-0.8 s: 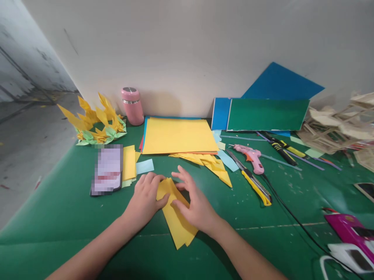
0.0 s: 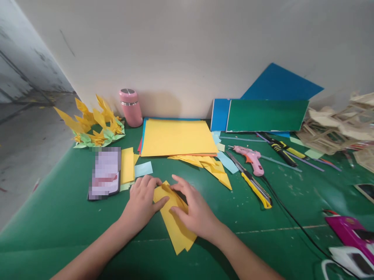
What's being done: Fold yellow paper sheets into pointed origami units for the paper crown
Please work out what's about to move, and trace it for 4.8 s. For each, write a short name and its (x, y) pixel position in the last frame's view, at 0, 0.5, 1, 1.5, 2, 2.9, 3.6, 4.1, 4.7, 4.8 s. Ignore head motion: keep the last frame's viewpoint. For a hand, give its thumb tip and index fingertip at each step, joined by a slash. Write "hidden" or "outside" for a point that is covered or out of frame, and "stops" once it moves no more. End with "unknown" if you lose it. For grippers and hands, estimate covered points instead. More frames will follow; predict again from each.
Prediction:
stack of yellow paper strips: (175, 219) (173, 220) (175, 222) (169, 208) (176, 217) stops
single yellow paper sheet: hidden hidden hidden (171, 208) (178, 216) (184, 203) (178, 211) (171, 182) (181, 184) (181, 182)
left hand: (164, 194)/(161, 188) (163, 195)/(162, 187) (163, 196)/(164, 192) (166, 181)/(159, 173) (173, 194)/(169, 183) (171, 192)/(170, 175) (180, 206)/(173, 196) (162, 184)/(152, 188) (174, 191)/(168, 193) (174, 191)/(166, 193)
right hand: (174, 207)/(170, 177) (170, 210)/(168, 178) (174, 200)/(173, 175) (173, 191)/(175, 202) (181, 184)/(183, 188) (179, 187)/(178, 188) (169, 196)/(177, 200) (199, 203)/(187, 163) (176, 191)/(174, 188) (176, 191)/(174, 187)

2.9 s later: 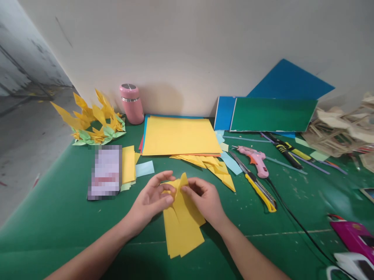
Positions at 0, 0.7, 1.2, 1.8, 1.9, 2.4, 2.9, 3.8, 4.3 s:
single yellow paper sheet: (187, 205) (181, 214) (174, 184) (184, 185) (184, 184) (182, 187) (184, 188) stops
left hand: (174, 195)/(172, 176) (183, 209)/(176, 198) (165, 185)/(154, 189) (177, 194)/(170, 195) (177, 193)/(168, 194) (174, 198)/(183, 199) (173, 199)/(187, 196) (175, 201)/(175, 195) (173, 199)/(173, 195)
right hand: (182, 188)/(181, 189) (172, 198)/(180, 201) (204, 208)/(190, 163) (180, 193)/(176, 189) (180, 193)/(176, 189) (176, 202)/(176, 191) (175, 201)/(174, 193) (174, 199)/(178, 197) (177, 195)/(180, 196)

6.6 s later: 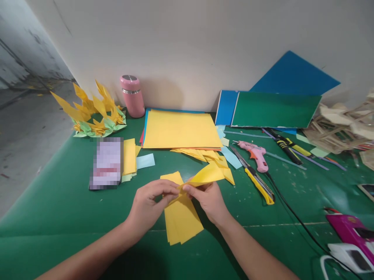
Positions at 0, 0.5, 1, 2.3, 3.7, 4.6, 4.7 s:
single yellow paper sheet: (191, 183) (189, 183) (185, 185) (182, 187) (178, 182) (198, 168) (195, 171)
left hand: (175, 192)/(180, 196) (175, 191)/(185, 194) (173, 196)/(190, 197) (170, 200)/(190, 196) (175, 190)/(170, 193) (160, 173)/(153, 176) (158, 171)/(153, 175)
right hand: (181, 186)/(187, 187) (180, 187)/(186, 189) (184, 181)/(189, 185) (185, 180)/(191, 190) (181, 184)/(183, 186) (191, 173)/(191, 176) (190, 174)/(191, 177)

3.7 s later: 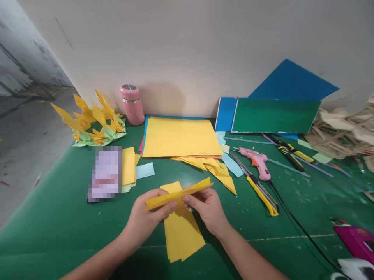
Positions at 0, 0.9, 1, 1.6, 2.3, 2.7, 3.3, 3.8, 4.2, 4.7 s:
single yellow paper sheet: (179, 194) (199, 179) (196, 182) (181, 192) (181, 183) (180, 188) (184, 192) (184, 190) stops
left hand: (176, 203)/(170, 206) (160, 185)/(153, 188) (158, 183)/(153, 187) (175, 200)/(164, 207) (172, 196)/(167, 194) (168, 196)/(167, 189) (166, 198)/(172, 198) (166, 200)/(172, 197) stops
right hand: (181, 197)/(184, 198) (192, 185)/(192, 187) (190, 186)/(192, 188) (187, 188)/(189, 190) (186, 200)/(172, 194) (182, 202)/(176, 206) (175, 208)/(175, 211) (173, 206)/(179, 211) (176, 205)/(179, 209) (176, 210)/(172, 211)

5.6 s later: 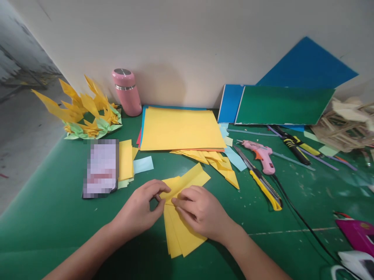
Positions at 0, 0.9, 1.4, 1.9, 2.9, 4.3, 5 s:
single yellow paper sheet: (185, 185) (184, 185) (184, 186) (184, 201) (191, 220) stops
left hand: (162, 197)/(170, 195) (163, 198)/(170, 195) (163, 198)/(171, 195) (161, 199)/(174, 204) (157, 204)/(173, 208) (157, 205)/(177, 201) (156, 206)/(176, 201)
right hand: (177, 205)/(174, 209) (176, 209)/(170, 208) (186, 205)/(187, 217) (187, 192)/(177, 188) (179, 191)/(173, 196) (181, 196)/(175, 200) (197, 188)/(185, 196)

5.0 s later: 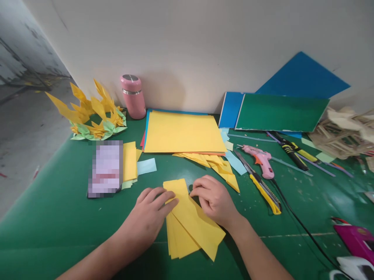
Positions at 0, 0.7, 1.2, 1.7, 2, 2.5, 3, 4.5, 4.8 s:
single yellow paper sheet: (196, 222) (193, 222) (190, 222) (190, 222) (191, 221) (192, 224) (194, 224) (186, 196) (188, 193)
left hand: (159, 207)/(179, 203) (160, 207)/(179, 202) (160, 208)/(179, 203) (160, 206)/(176, 204) (160, 206)/(177, 204) (162, 208)/(178, 203) (161, 208)/(179, 202) (170, 206)/(174, 206) (171, 205)/(171, 209)
right hand: (200, 190)/(187, 197) (182, 196)/(183, 198) (183, 195)/(180, 202) (184, 200)/(180, 207) (184, 201)/(181, 207) (184, 202)/(180, 205) (190, 204)/(183, 206) (181, 217)/(180, 203) (180, 208)/(176, 213)

